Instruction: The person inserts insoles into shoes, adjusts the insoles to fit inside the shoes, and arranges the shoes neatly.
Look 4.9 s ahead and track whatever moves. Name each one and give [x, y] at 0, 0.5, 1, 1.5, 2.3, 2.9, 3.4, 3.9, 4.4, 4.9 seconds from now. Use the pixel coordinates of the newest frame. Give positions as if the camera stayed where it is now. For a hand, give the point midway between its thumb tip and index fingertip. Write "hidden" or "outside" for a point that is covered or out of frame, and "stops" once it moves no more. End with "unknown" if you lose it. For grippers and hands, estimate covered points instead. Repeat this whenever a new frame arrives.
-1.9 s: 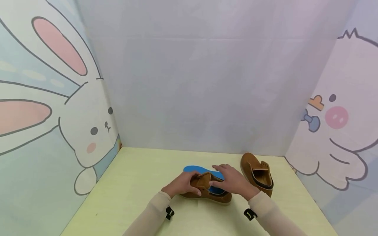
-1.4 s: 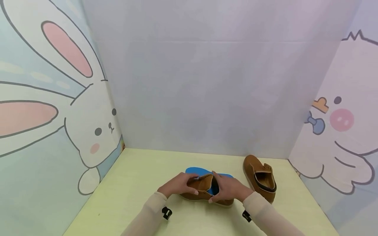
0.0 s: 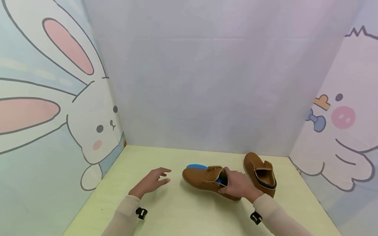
brown leather shoe: [211, 181] [233, 153] [262, 142] [284, 152] [283, 167] [282, 170] [282, 171] stops
left hand: [170, 178] [171, 178] [172, 178] [173, 178] [175, 178] stops
right hand: [222, 184] [245, 159] [276, 152] [296, 161] [294, 174] [290, 178] [291, 175] [296, 168] [270, 152] [260, 161]

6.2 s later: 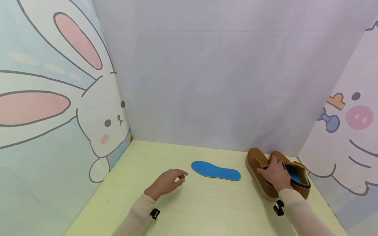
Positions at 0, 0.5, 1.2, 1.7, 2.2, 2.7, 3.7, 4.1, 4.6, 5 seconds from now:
brown leather shoe: [263, 172] [247, 164] [220, 173] [211, 184] stops
left hand: [186, 181] [185, 178] [185, 176] [184, 176] [185, 177] [204, 179] [205, 179] [192, 175] [192, 177] [206, 179]
right hand: [268, 166] [252, 161] [223, 170] [212, 180] [208, 182] [217, 174] [218, 178] stops

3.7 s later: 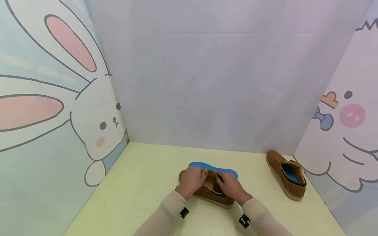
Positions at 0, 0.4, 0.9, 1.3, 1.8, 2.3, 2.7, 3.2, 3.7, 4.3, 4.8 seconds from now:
left hand: [202, 180] [189, 176] [189, 178] [203, 180] [204, 186] stops

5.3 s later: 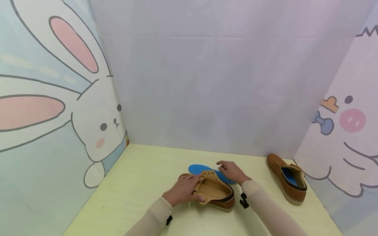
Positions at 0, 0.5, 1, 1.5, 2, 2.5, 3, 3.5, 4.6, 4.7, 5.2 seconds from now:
blue insole: [211, 170] [211, 170] [212, 170] [215, 172] [222, 165] [223, 164] [225, 176] [225, 185] [214, 186] stops
right hand: [218, 169] [217, 175] [218, 178] [220, 178] [229, 172] [236, 171] [241, 178] [241, 184] [228, 187] [227, 187] [223, 189]

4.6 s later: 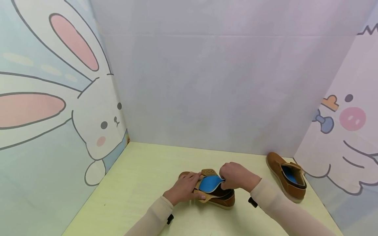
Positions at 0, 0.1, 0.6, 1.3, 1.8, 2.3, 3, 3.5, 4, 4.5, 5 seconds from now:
blue insole: [216, 183] [215, 183] [213, 184] [210, 184] [208, 183] [206, 184] [204, 185] stops
right hand: [228, 185] [227, 185] [223, 187] [219, 188] [215, 189] [211, 188] [207, 190] [206, 189] [205, 189] [205, 191] [207, 192]

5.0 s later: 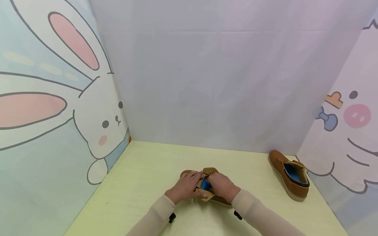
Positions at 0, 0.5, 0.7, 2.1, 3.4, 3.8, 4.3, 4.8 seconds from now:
right hand: [209, 191] [212, 192] [213, 193] [219, 197] [224, 196] [224, 197] [224, 197] [220, 196]

